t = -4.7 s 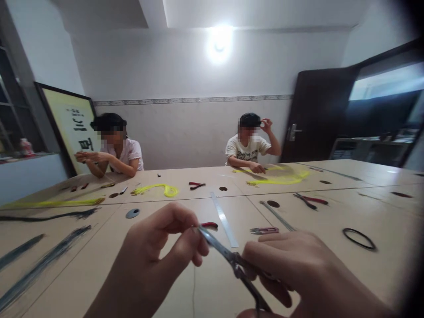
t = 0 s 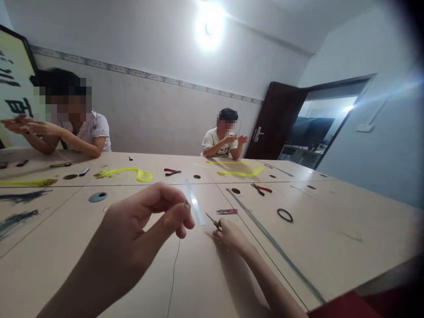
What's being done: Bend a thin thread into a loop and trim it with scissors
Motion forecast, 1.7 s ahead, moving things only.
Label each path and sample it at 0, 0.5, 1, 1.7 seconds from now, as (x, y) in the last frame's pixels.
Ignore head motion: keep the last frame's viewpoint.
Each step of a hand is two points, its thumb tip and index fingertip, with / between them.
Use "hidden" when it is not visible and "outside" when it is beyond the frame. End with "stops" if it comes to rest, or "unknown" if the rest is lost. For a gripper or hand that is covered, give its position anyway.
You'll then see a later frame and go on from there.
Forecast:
metal scissors: (217, 225) (214, 230) (211, 258) (211, 258)
thin thread: (178, 252) (168, 260) (173, 282) (179, 285)
left hand: (183, 201)/(187, 219) (184, 197)/(184, 212) (203, 216)/(200, 242) (213, 225)/(212, 255)
right hand: (213, 230)/(216, 227) (213, 232)/(215, 226) (214, 232)/(205, 220) (217, 229)/(212, 235)

